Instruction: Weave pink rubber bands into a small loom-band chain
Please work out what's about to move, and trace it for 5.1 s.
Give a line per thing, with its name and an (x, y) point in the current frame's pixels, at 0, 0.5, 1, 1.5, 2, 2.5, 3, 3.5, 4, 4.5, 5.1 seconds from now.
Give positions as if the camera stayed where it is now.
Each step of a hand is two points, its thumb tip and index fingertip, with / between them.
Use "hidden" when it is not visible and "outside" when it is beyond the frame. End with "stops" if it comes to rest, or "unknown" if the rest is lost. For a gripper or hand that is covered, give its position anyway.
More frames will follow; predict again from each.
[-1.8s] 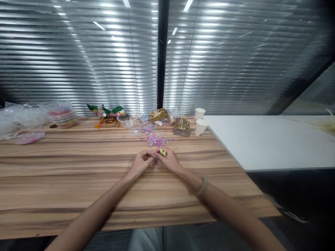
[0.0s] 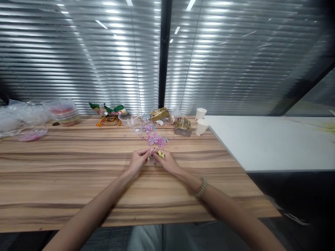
yellow folded strip: (161, 154) (163, 154) (162, 151) (163, 150) (162, 150) (160, 150) (158, 151) (155, 154) (158, 158) (156, 155) (154, 153)
left hand: (153, 150)/(155, 149) (155, 154)/(156, 151) (156, 155)/(158, 154) (155, 154)/(157, 151) (155, 153)/(157, 153) (155, 152)/(156, 153) (153, 152)/(154, 153) (153, 153)/(154, 155) (154, 156)/(156, 158) (156, 157)/(158, 149) (156, 157)/(158, 156)
right hand: (152, 153)/(153, 158) (169, 142)/(159, 148) (159, 147)/(157, 152) (157, 151)/(157, 155) (157, 149)/(159, 154) (158, 149)/(160, 152) (155, 152)/(158, 153) (157, 152)/(154, 157) (158, 160)/(157, 166) (157, 157)/(155, 160) (157, 155)/(153, 156)

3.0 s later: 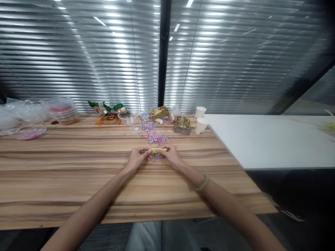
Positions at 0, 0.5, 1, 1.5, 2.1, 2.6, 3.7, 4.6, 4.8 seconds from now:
yellow folded strip: (158, 150) (155, 152) (158, 157) (156, 153) (154, 152) (157, 146) (153, 154) (160, 152) (159, 148)
right hand: (155, 151)/(157, 152) (157, 151)/(154, 156) (158, 158)/(156, 164) (156, 156)/(154, 158) (157, 154)/(153, 155) (159, 147)/(155, 149) (156, 158)/(154, 157) (156, 152)/(155, 150) (156, 151)/(156, 150)

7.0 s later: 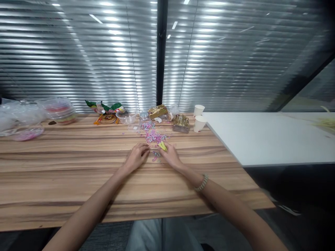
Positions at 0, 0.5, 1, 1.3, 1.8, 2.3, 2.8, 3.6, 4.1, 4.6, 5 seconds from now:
yellow folded strip: (163, 146) (162, 146) (162, 146) (162, 146) (162, 146) (160, 148) (159, 149) (160, 148) (156, 147) (153, 149) (152, 150)
left hand: (149, 151)/(152, 149) (141, 148)/(142, 148) (147, 146)/(143, 133) (152, 152)/(155, 149) (153, 153)/(155, 149) (153, 150)/(154, 148) (154, 149)/(152, 148) (155, 154)/(158, 154) (151, 149)/(152, 145) (153, 152)/(154, 146) (155, 153)/(156, 147)
right hand: (159, 147)/(159, 148) (159, 148)/(158, 148) (158, 147)/(158, 149) (158, 147)/(159, 149) (158, 148)/(159, 149) (155, 150)/(156, 152) (154, 150)/(156, 153) (154, 149)/(157, 152) (158, 145)/(156, 151) (157, 150)/(153, 151) (155, 151)/(151, 153)

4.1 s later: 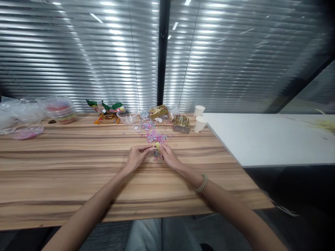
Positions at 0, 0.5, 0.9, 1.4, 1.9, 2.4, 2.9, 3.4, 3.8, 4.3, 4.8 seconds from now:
yellow folded strip: (158, 147) (155, 149) (153, 150) (158, 144) (157, 144) (151, 151) (154, 146) stops
left hand: (153, 149)/(153, 145) (155, 152)/(155, 146) (156, 153)/(157, 147) (155, 151)/(157, 151) (154, 149)/(153, 154) (151, 147)/(150, 149) (155, 150)/(157, 152) (152, 149)/(150, 145) (154, 149)/(153, 146) (154, 150)/(154, 143) (151, 146)/(150, 144)
right hand: (160, 145)/(157, 151) (158, 150)/(154, 151) (156, 152)/(152, 153) (160, 144)/(158, 148) (159, 145)/(159, 151) (156, 154)/(151, 157) (157, 149)/(153, 151) (156, 150)/(151, 151) (155, 151)/(151, 148) (157, 148)/(154, 146) (157, 148)/(156, 142)

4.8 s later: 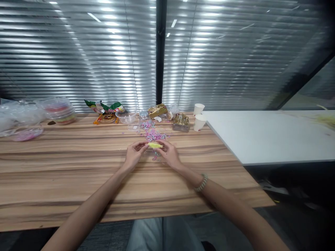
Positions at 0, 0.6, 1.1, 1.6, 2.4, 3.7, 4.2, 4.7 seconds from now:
yellow folded strip: (155, 146) (155, 145) (155, 145) (154, 145) (154, 146) (138, 146) (137, 145) (131, 145)
cream folded strip: hidden hidden hidden hidden (259, 123) (259, 123) (242, 121) (224, 118)
left hand: (150, 146)/(148, 143) (151, 146)/(149, 140) (150, 146)/(149, 144) (151, 147)/(149, 144) (152, 149)/(150, 143) (142, 140)/(142, 136) (141, 139)/(140, 135) (139, 139)/(140, 137)
right hand: (155, 148)/(155, 142) (157, 146)/(157, 144) (157, 146)/(157, 145) (156, 147)/(156, 145) (157, 145)/(157, 145) (229, 130)/(228, 127) unknown

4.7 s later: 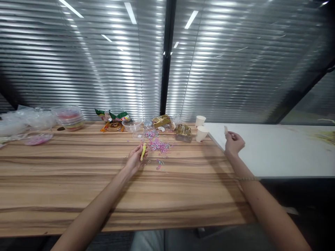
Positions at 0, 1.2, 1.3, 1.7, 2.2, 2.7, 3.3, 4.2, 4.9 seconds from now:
yellow folded strip: (143, 151) (50, 159) (42, 159) (19, 147) (19, 147) (19, 147) (19, 147) (19, 147) hidden
cream folded strip: (226, 131) (170, 152) (170, 153) (170, 150) (168, 150) (166, 153) (167, 154) (166, 154) (172, 149)
right hand: (228, 134)/(228, 132) (171, 150)/(171, 150) (171, 151)/(170, 150) (171, 151)/(170, 150) (168, 153)/(167, 149) (167, 154)/(166, 151) (167, 155)/(165, 153) (167, 159)/(162, 157) (168, 154)/(165, 151)

